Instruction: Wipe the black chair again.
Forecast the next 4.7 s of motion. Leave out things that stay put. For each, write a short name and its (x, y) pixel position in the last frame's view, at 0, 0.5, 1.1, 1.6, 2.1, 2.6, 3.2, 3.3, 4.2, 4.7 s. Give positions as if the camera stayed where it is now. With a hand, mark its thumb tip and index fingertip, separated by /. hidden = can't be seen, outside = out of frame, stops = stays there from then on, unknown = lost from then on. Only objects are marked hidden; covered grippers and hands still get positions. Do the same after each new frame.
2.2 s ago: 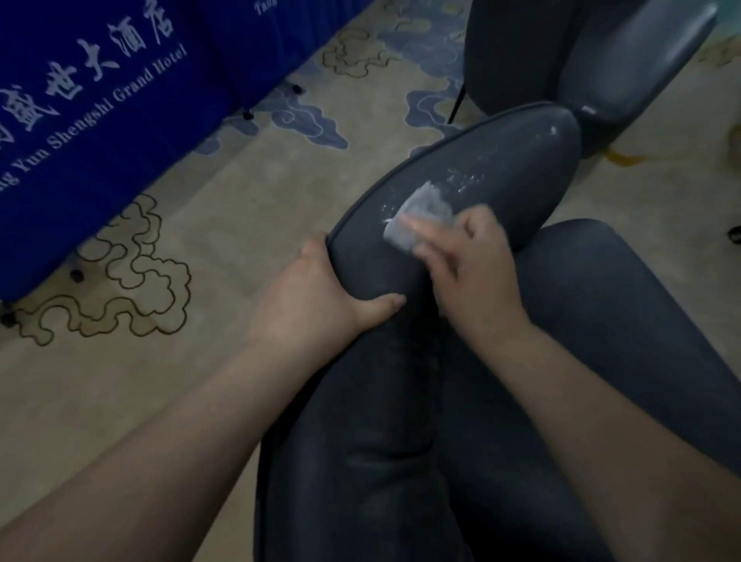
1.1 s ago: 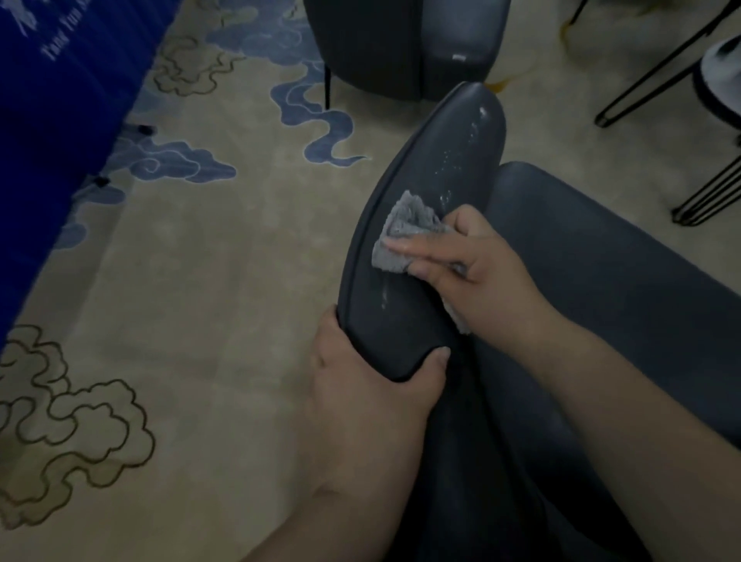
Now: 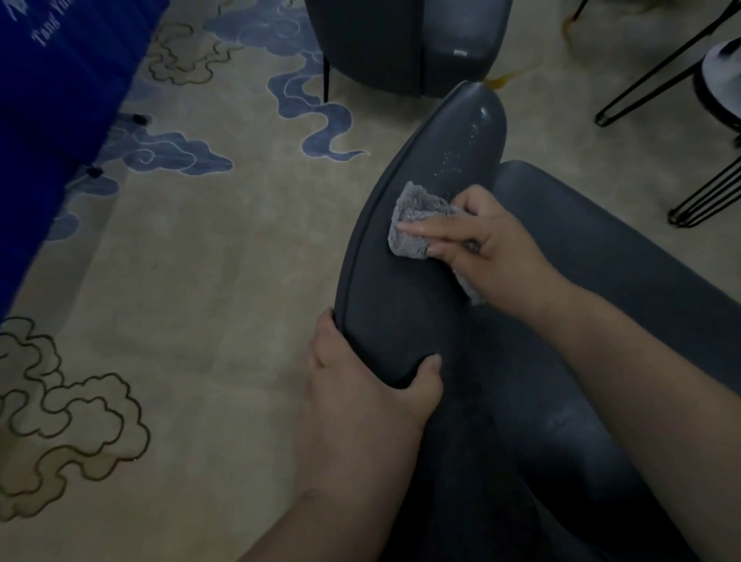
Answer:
small gray cloth: (419, 221) (463, 177) (460, 142) (470, 102) (480, 74) (505, 103) (502, 156) (499, 174) (539, 248) (694, 292)
left hand: (446, 360)/(347, 302) (446, 276)/(372, 215) (471, 203)/(414, 154) (480, 171)/(434, 130) (484, 169)/(435, 121) (483, 170)/(432, 121) (481, 163)/(429, 120) (479, 163)/(428, 123) (475, 171)/(420, 137) (478, 184)/(487, 141)
right hand: (427, 242)/(413, 200) (454, 204)/(452, 164) (454, 168)/(454, 125) (464, 123)/(467, 83) (472, 87)/(473, 54) (494, 123)/(502, 86) (493, 161)/(500, 140) (487, 180)/(499, 156) (528, 252)/(541, 211) (680, 277)/(722, 238)

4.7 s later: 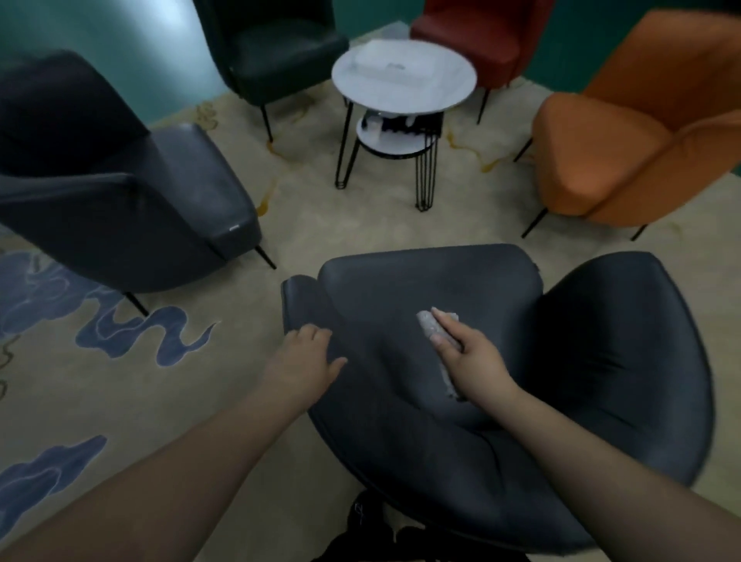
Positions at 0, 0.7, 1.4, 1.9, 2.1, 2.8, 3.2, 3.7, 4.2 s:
small gray cloth: (440, 334) (438, 376) (236, 283) (260, 192) (266, 172) (313, 105) (362, 71) (385, 34) (400, 15)
left hand: (345, 351)/(328, 324) (330, 416)/(314, 371) (136, 327)/(138, 280) (159, 224)/(160, 195) (173, 195)/(174, 172) (238, 101)/(245, 87) (295, 59)/(300, 49) (334, 34)/(338, 25) (356, 21)/(359, 17)
right hand: (433, 335)/(431, 309) (429, 377)/(429, 344) (225, 277)/(236, 254) (249, 185)/(261, 173) (257, 167)/(269, 156) (309, 96)/(324, 92) (359, 63)/(372, 60) (385, 29)/(393, 23) (398, 13)/(404, 6)

